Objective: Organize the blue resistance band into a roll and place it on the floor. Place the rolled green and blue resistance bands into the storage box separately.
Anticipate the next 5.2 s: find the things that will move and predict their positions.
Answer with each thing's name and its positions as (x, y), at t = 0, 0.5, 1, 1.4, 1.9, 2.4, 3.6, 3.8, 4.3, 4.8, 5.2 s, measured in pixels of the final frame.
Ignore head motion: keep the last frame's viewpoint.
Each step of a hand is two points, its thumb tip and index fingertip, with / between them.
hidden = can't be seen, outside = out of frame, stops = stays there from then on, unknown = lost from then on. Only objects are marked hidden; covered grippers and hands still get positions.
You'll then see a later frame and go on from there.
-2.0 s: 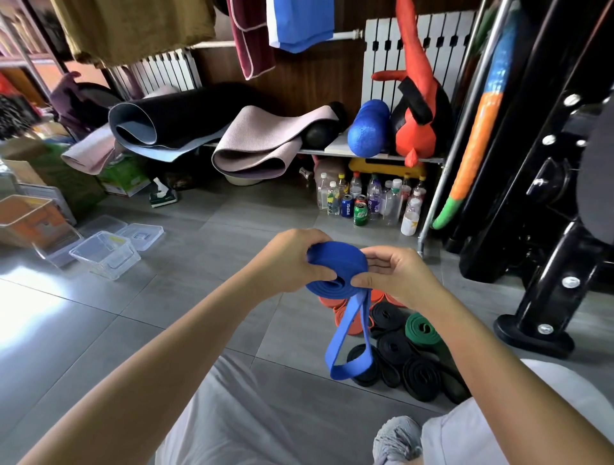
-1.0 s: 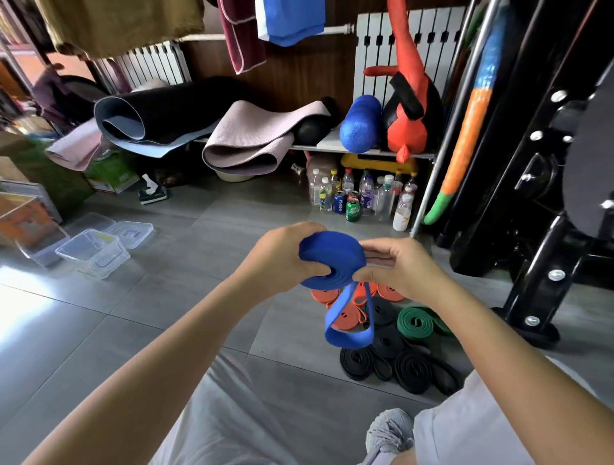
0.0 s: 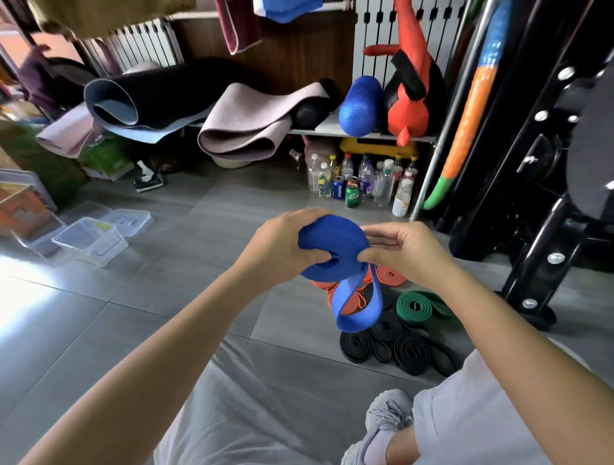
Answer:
blue resistance band: (333, 248) (334, 232) (332, 241) (323, 212) (325, 181) (300, 204) (468, 299) (470, 309) (476, 323) (466, 326) (469, 326)
left hand: (326, 251)/(332, 210) (329, 242)/(315, 209) (331, 244)/(326, 204) (321, 213)/(303, 178) (326, 180)/(304, 150) (294, 198)/(287, 188) (417, 280)/(407, 284) (418, 303)/(411, 287) (447, 325)/(437, 322) (439, 339)/(424, 317) (435, 322)/(421, 311)
right hand: (359, 261)/(356, 232) (366, 246)/(366, 217) (355, 234)/(352, 202) (367, 220)/(359, 192) (333, 191)/(356, 156) (300, 202)/(318, 194) (471, 302)/(485, 303) (470, 309)/(486, 314) (477, 328)/(483, 330) (470, 329)/(476, 332) (472, 329)/(479, 332)

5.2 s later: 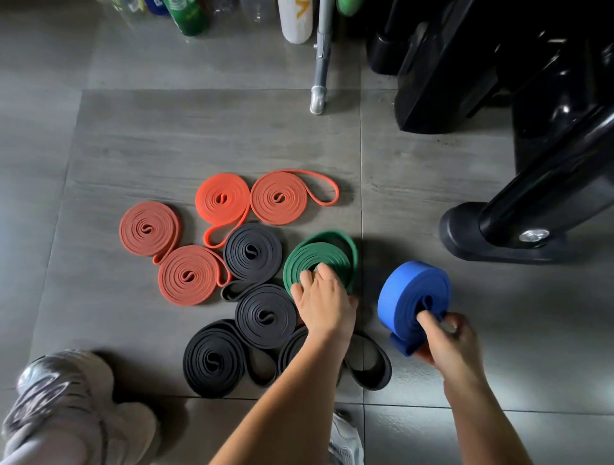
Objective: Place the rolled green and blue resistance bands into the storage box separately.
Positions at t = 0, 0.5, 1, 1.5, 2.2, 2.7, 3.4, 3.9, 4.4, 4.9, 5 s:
blue resistance band: (413, 301) (421, 291) (341, 198) hidden hidden hidden hidden outside outside outside outside
green resistance band: (319, 268) (272, 252) (75, 197) hidden hidden hidden hidden outside outside outside outside
left hand: (354, 292)/(330, 273) (286, 310)/(278, 248) (26, 325)/(46, 209) unknown
right hand: (417, 310)/(429, 310) (425, 303)/(449, 295) (331, 213)/(401, 217) unknown

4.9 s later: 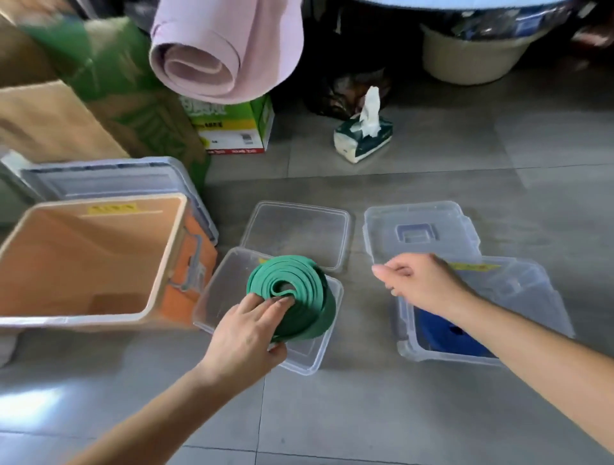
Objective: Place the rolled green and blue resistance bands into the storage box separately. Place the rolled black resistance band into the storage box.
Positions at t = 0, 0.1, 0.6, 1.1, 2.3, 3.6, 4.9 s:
green resistance band: (291, 296) (295, 289) (270, 294) (275, 301) (271, 299) hidden hidden
left hand: (276, 352)/(288, 302) (282, 348)/(291, 296) (253, 341)/(267, 303) (286, 344)/(276, 303) (267, 300)/(243, 278) unknown
right hand: (374, 265)/(385, 276) (324, 256)/(331, 288) (276, 285)/(283, 285) (292, 298)/(306, 290) (272, 303)/(289, 291) unknown

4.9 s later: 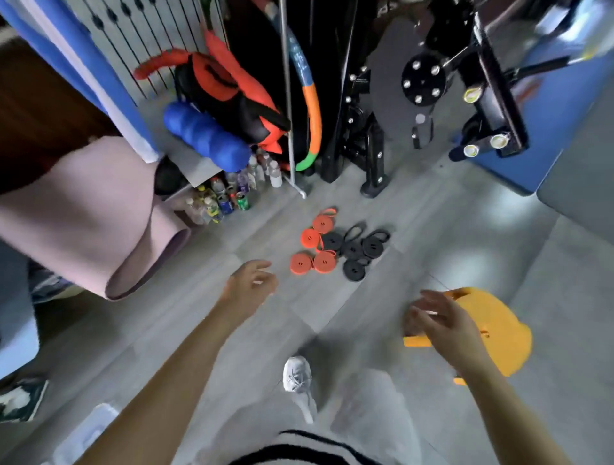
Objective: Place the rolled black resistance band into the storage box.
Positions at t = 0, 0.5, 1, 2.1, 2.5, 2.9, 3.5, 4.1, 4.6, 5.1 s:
black resistance band: (352, 249) (352, 249) (352, 249) (353, 250) (352, 250) (353, 248) (373, 244) (372, 244) (372, 244) hidden
black resistance band: (332, 241) (332, 241) (332, 241) (332, 241) (332, 241) (332, 241) (332, 241) (333, 240) (334, 239) (371, 236)
left hand: (274, 279)/(272, 266) (363, 208)/(353, 207) (349, 253)/(343, 253) (351, 254)/(342, 257) (350, 253)/(340, 257) (349, 251)/(346, 253) (373, 249)/(370, 252) (334, 246)/(331, 249) (329, 245)/(324, 240) (371, 244)/(366, 238)
right hand: (406, 313)/(413, 298) (398, 201)/(399, 196) (374, 237)/(373, 228) (369, 242)/(367, 233) (355, 237)/(353, 236) (353, 241)/(352, 238) (376, 238)/(373, 233) (342, 237)/(340, 226) (337, 238)/(337, 232) (375, 236)/(371, 232)

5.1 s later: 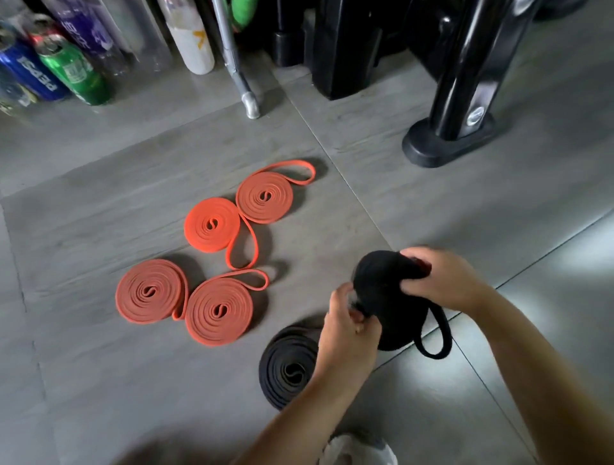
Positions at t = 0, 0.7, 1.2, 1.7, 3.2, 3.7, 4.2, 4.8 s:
black resistance band: (389, 288) (394, 312) (394, 312) hidden hidden hidden hidden hidden
black resistance band: (291, 370) (297, 374) (295, 359) (400, 310) (408, 314) (398, 314) (353, 302) hidden
black resistance band: hidden hidden hidden hidden hidden (406, 334) (357, 320) hidden
left hand: (375, 319)/(367, 287) (291, 369)/(268, 328) (288, 365)/(269, 320) (384, 322)/(359, 286) (395, 295)/(378, 276) (388, 295)/(364, 293) (352, 278)/(338, 274) unknown
right hand: (401, 289)/(394, 270) (294, 361)/(297, 320) (303, 353)/(313, 316) (403, 308)/(391, 255) (364, 259)/(371, 247) (407, 278)/(392, 288) (369, 288)/(360, 280) unknown

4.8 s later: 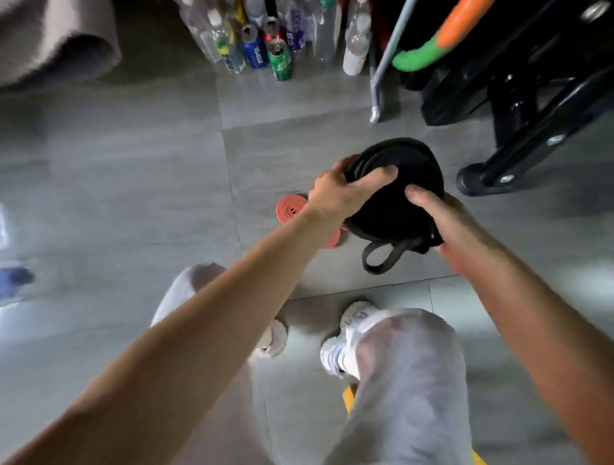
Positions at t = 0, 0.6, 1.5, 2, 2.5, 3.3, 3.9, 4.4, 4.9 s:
black resistance band: (393, 192) hidden hidden hidden hidden outside outside outside outside
black resistance band: (396, 211) hidden hidden hidden hidden outside outside outside outside

